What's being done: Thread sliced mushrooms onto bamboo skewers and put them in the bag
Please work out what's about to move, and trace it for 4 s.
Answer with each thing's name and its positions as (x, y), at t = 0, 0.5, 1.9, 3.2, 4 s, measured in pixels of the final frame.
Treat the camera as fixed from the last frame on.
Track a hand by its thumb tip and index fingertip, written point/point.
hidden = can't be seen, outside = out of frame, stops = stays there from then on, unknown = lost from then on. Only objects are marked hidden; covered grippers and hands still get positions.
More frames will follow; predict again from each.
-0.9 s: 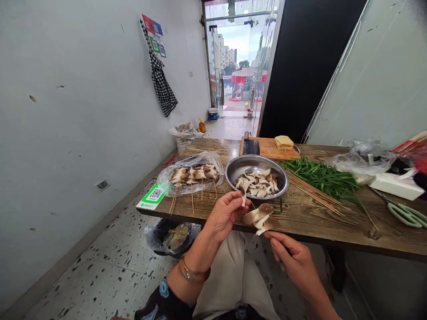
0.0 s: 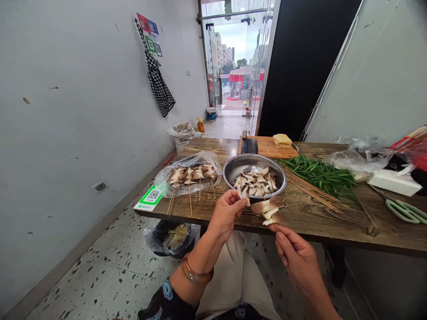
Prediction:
bamboo skewer with mushroom slices: (268, 212) (259, 216) (262, 221) (295, 207) (328, 205)
brown-capped mushroom slice: (241, 194) (241, 191) (251, 199) (286, 225) (313, 222)
left hand: (250, 199)/(244, 199) (249, 193)/(248, 192) (257, 201)/(253, 195) (282, 225)/(287, 229) (280, 222)/(283, 228)
right hand: (276, 233)/(269, 226) (270, 239)/(261, 236) (273, 242)/(264, 239) (289, 222)/(290, 220) (315, 218)/(318, 219)

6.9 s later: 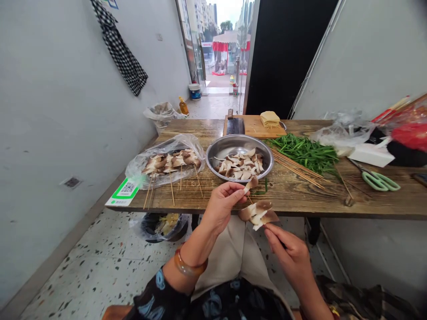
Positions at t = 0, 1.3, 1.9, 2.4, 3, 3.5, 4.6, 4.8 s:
bamboo skewer with mushroom slices: (258, 214) (261, 216) (263, 217) (262, 212) (258, 211) (261, 208) (272, 204) (273, 204)
brown-capped mushroom slice: (250, 185) (253, 192) (257, 196) (262, 199) (256, 198) (260, 199) (272, 195) (273, 194)
left hand: (247, 191)/(246, 191) (249, 197)/(246, 197) (255, 202)/(251, 202) (255, 197)/(257, 198) (256, 196)/(259, 197) (260, 196)/(263, 195) (241, 162)/(240, 163) (243, 157)/(241, 157)
right hand: (268, 233)/(261, 226) (271, 235)/(263, 229) (273, 236)/(265, 231) (267, 232)/(259, 229) (262, 230)/(254, 224) (265, 225)/(257, 222) (277, 223)/(269, 219) (280, 223)/(270, 219)

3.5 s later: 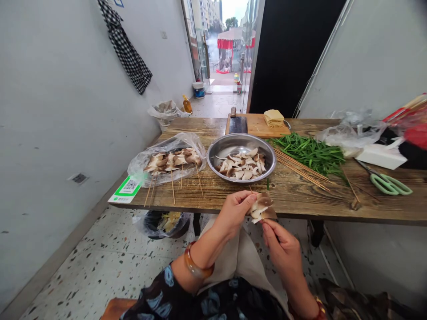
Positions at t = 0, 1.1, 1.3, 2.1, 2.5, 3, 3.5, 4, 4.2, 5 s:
bamboo skewer with mushroom slices: (262, 210) (273, 205) (275, 205) (262, 209) (259, 213) (254, 215) (248, 215) (244, 210) (245, 209) (248, 213)
brown-capped mushroom slice: (260, 200) (273, 196) (275, 196) (262, 200) (258, 202) (252, 204) hidden hidden hidden hidden
small pale mushroom slice: hidden hidden (243, 151) (257, 183) (251, 188) (243, 194) (242, 202) (239, 197) (240, 196) (244, 201)
left hand: (260, 197)/(264, 196) (243, 162)/(242, 163) (244, 157)/(242, 157) (259, 182)/(254, 182) (251, 190)/(250, 187) (244, 199)/(242, 199) (237, 202)/(239, 201) (243, 198)/(243, 198) (242, 195)/(243, 198) (247, 201)/(246, 206)
right hand: (265, 227)/(258, 223) (278, 225)/(270, 220) (281, 225)/(271, 221) (270, 231)/(261, 228) (267, 234)/(258, 230) (262, 236)/(253, 233) (255, 234)/(247, 232) (250, 232)/(244, 226) stops

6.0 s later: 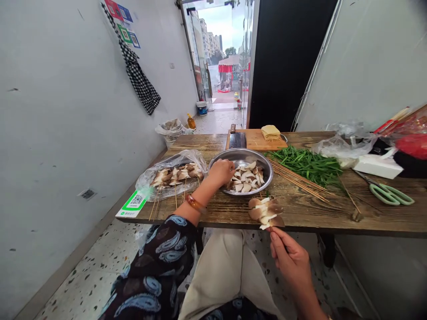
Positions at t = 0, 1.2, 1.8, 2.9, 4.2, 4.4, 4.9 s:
bamboo skewer with mushroom slices: (266, 213) (265, 215) (255, 216) (255, 220) (251, 216) (250, 215) (251, 218)
small pale mushroom slice: (262, 202) (261, 204) (251, 205) (250, 209) hidden hidden hidden
brown-capped mushroom slice: hidden (228, 164) (235, 182) (246, 192) (247, 200) (247, 199) (249, 202)
left hand: (234, 170)/(233, 171) (232, 165)/(232, 165) (237, 180)/(234, 178) (243, 198)/(240, 197) (235, 192)/(243, 195) (242, 198)/(247, 204) (246, 203)/(252, 206)
right hand: (272, 235)/(266, 228) (272, 239)/(265, 232) (263, 240)/(256, 234) (263, 244)/(256, 239) (259, 238)/(252, 235) stops

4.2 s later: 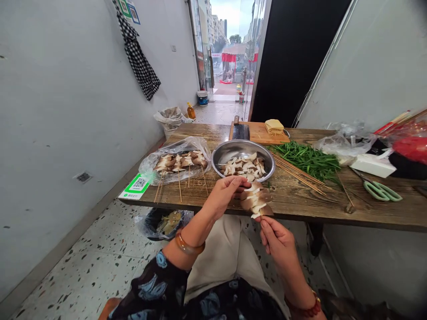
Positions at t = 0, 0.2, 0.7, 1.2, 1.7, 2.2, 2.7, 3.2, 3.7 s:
bamboo skewer with mushroom slices: (256, 202) (255, 200) (256, 203) (256, 206) (256, 202) (252, 200) (232, 199) (182, 169) (182, 164)
brown-capped mushroom slice: (253, 186) (253, 185) (255, 188) (256, 191) (256, 188) (251, 186) (227, 186) hidden hidden
left hand: (243, 177)/(249, 182) (250, 183)/(253, 190) (253, 188)/(257, 192) (257, 194)/(259, 198) (246, 188)/(252, 190) (243, 191)/(248, 188) (214, 203)/(225, 198) (143, 192)/(156, 189) (165, 156)/(165, 145)
right hand: (263, 221)/(254, 219) (260, 220)/(252, 218) (260, 222)/(252, 220) (260, 222)/(253, 225) (262, 219)/(254, 221) (260, 221)/(253, 219) (236, 232)/(234, 222) (184, 184)/(185, 186) (178, 173)/(182, 176)

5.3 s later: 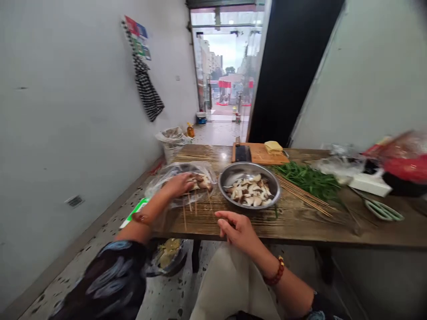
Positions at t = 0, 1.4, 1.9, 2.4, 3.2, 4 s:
bamboo skewer with mushroom slices: (199, 183) (190, 185) stops
bare bamboo skewer: hidden hidden hidden (287, 222) (283, 217) (268, 233)
long mushroom slice: hidden hidden hidden hidden (257, 188) (263, 214)
left hand: (194, 182)/(195, 177) (249, 191)/(249, 190) (246, 196)/(243, 197) unknown
right hand: (220, 221)/(213, 216) (295, 181)/(294, 180) unknown

